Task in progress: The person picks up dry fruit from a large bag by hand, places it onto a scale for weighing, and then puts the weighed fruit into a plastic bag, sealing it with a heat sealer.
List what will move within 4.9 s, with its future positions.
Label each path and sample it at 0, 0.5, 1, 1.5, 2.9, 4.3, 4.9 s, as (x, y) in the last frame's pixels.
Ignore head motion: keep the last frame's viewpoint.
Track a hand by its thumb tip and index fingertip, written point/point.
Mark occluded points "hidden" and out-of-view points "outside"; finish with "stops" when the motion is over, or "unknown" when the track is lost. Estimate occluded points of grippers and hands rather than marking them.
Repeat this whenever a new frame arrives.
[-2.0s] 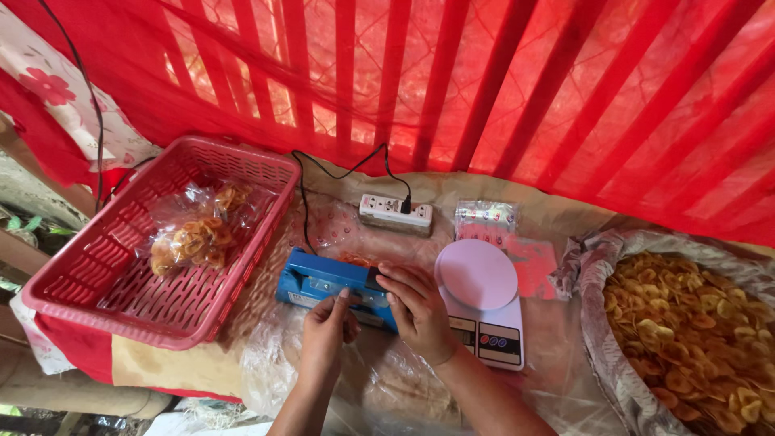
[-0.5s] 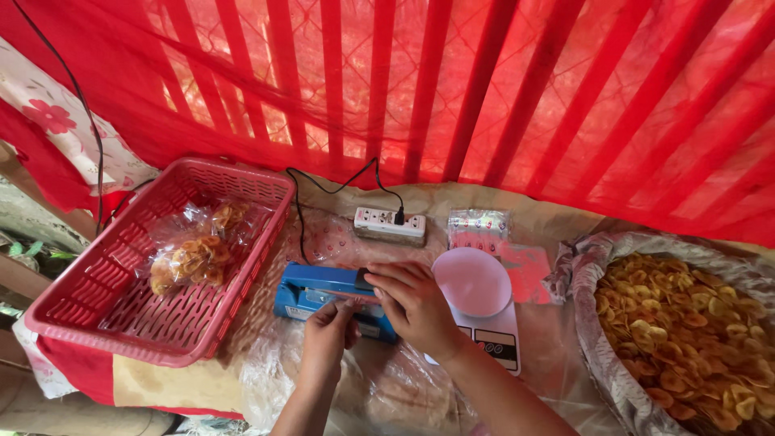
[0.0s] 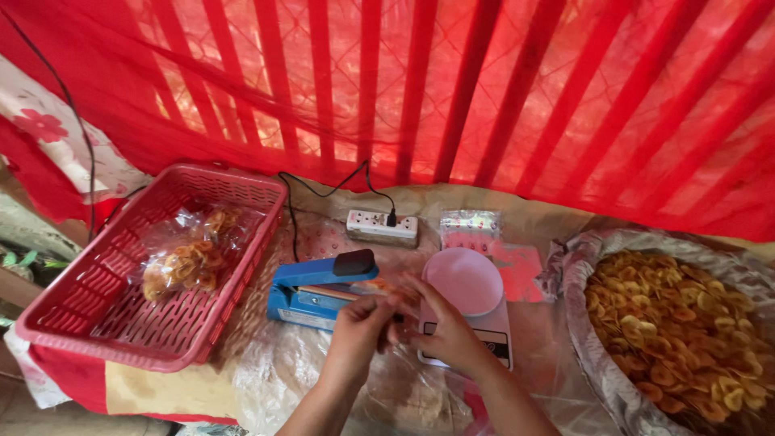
small clear bag of banana chips: (387, 292) (433, 335) (431, 349) (429, 359) (240, 243) stops
small clear plastic bag for banana chips: hidden hidden hidden hidden (526, 254) (509, 285) (504, 296)
left hand: (391, 300)/(404, 316) (411, 329)/(399, 298) (417, 338)/(426, 329) (408, 340)/(417, 322) (479, 335)/(482, 301) (510, 305)/(494, 276) (491, 288)/(489, 294)
right hand: (404, 335)/(408, 278) (439, 340)/(433, 322) (430, 345)/(423, 327) (426, 358)/(421, 337) (536, 268)/(529, 261) (504, 312)/(507, 314) (522, 297)/(522, 297)

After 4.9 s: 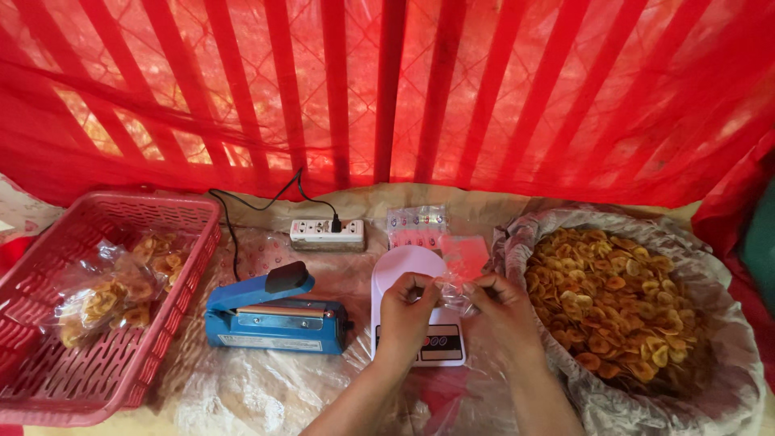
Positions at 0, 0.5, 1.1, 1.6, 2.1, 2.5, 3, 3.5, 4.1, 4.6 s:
small clear plastic bag for banana chips: (452, 291) (463, 278) (435, 267) (450, 271) (477, 272) (471, 271) (475, 269) (466, 262) (462, 265) (468, 269)
handful of banana chips: hidden hidden hidden (615, 316) (484, 253) (474, 265) hidden hidden hidden hidden
handful of banana chips: hidden hidden hidden hidden hidden hidden hidden hidden (614, 319) (580, 275)
left hand: (438, 284)/(438, 290) (446, 307)/(457, 297) (414, 282)/(429, 257) (432, 282)/(450, 257) (464, 276)/(474, 249) (469, 276)/(474, 244) (480, 274)/(474, 239) (463, 267)/(468, 232) (458, 268)/(462, 234) (466, 276)/(470, 240)
right hand: (469, 288)/(469, 288) (482, 298)/(469, 272) (601, 341)/(619, 308) (616, 315)/(616, 301) (488, 258)/(488, 246) (470, 271)/(479, 267) (487, 271)/(484, 257) (558, 267)/(568, 259) (607, 330)/(608, 306) (596, 281)/(584, 277)

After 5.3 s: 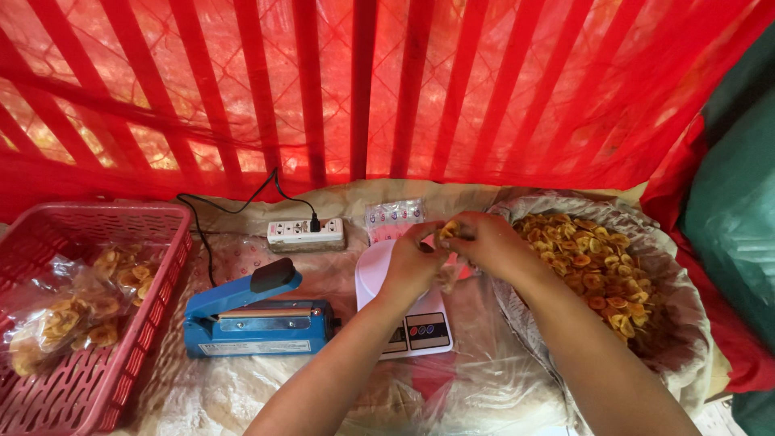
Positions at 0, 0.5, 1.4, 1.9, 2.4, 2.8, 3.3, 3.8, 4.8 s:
small clear plastic bag for banana chips: (444, 264) (442, 257) (428, 248) (445, 256) (433, 267) (436, 274) (422, 266) (403, 268) (403, 264)
handful of banana chips: hidden hidden (556, 289) (478, 230) hidden hidden hidden hidden hidden
left hand: (445, 252)/(446, 225) (435, 253)/(433, 224) (426, 247)/(425, 218) (440, 254)/(439, 223) (432, 250)/(426, 228) (408, 253)/(416, 233) (400, 257)/(410, 239) (389, 287)/(399, 263) (379, 270)/(389, 248)
right hand: (444, 244)/(447, 231) (469, 241)/(467, 219) (554, 295)/(554, 281) (482, 235)/(477, 221) (434, 248)/(439, 232) (438, 273)/(430, 266) (442, 264)/(431, 257) (435, 281)/(419, 266) (561, 324)/(571, 301)

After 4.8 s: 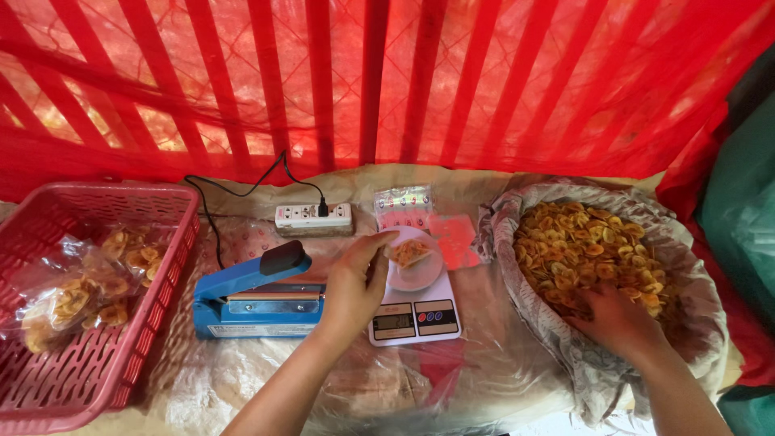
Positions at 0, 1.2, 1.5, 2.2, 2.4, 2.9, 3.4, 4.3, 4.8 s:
handful of banana chips: hidden hidden (582, 281) (429, 259) (430, 248) hidden hidden hidden hidden
left hand: (386, 259)/(396, 237) (401, 282)/(415, 261) (402, 258)/(406, 248) (410, 258)/(416, 250) (420, 256)/(426, 236) (407, 232)/(416, 216) (402, 257)/(415, 247) (387, 268)/(405, 251) (390, 314)/(403, 286)
right hand: (567, 317)/(578, 294) (569, 302)/(569, 290) (576, 286)/(576, 275) (429, 270)/(432, 251) (430, 260)/(429, 242) (431, 244)/(430, 240) (429, 268)/(418, 260) (573, 324)/(576, 301) (427, 281)/(419, 268)

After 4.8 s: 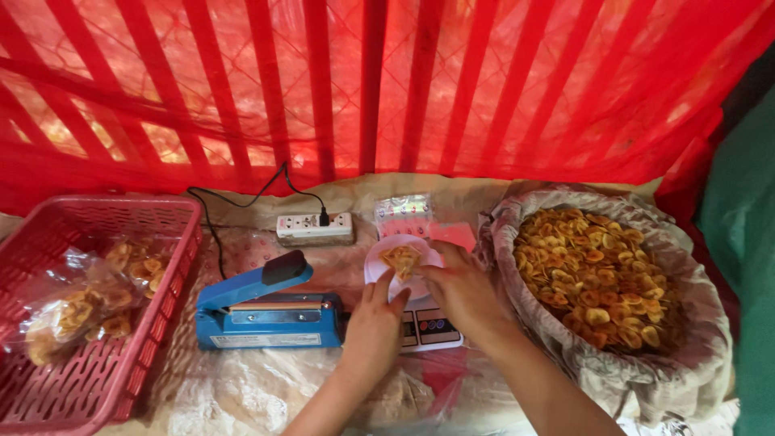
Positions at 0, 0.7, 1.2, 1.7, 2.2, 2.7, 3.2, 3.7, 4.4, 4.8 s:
small clear plastic bag for banana chips: (402, 260) (402, 260) (402, 260) (402, 260) (416, 262) (433, 274) (422, 287) (410, 310) (400, 313) (399, 312)
left hand: (393, 320)/(406, 292) (388, 325)/(401, 289) (360, 329)/(376, 301) (376, 333)/(395, 303) (393, 263)/(392, 250) (410, 265)/(405, 254) (408, 266)/(403, 245) (393, 298)/(399, 295) (367, 295)/(374, 295) (370, 292)/(380, 292)
right hand: (429, 286)/(421, 274) (423, 281)/(420, 268) (460, 336)/(453, 327) (503, 308)/(493, 282) (452, 267)/(453, 261) (462, 264)/(463, 255) (463, 273)/(464, 237) (437, 292)/(428, 287) (430, 308)/(425, 306) (424, 305)/(421, 283)

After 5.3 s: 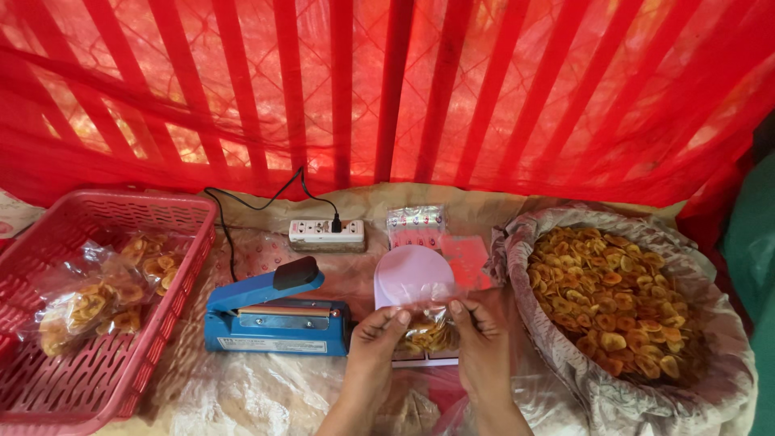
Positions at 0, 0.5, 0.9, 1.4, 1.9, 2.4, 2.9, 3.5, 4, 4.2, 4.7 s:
small clear plastic bag for banana chips: (426, 327) (420, 333) (416, 340) (396, 342) (391, 337) (397, 307) (300, 301) (288, 306) (284, 311) stops
left hand: (401, 310)/(412, 304) (390, 307)/(401, 303) (395, 319)/(410, 320) (369, 315)/(392, 317) (364, 314)/(385, 312) (317, 318)/(329, 303) (259, 347)/(273, 331) (271, 312)/(285, 327) (257, 322)/(271, 324) (256, 321)/(261, 319) (260, 318)/(264, 310)
right hand: (457, 307)/(450, 303) (454, 308)/(445, 300) (447, 309)/(432, 304) (442, 315)/(432, 296) (417, 308)/(407, 301) (406, 278)/(393, 276) (307, 317)/(283, 310) (326, 327)/(301, 329) (325, 328)/(301, 329) (326, 326)/(299, 328) (331, 319)/(306, 316)

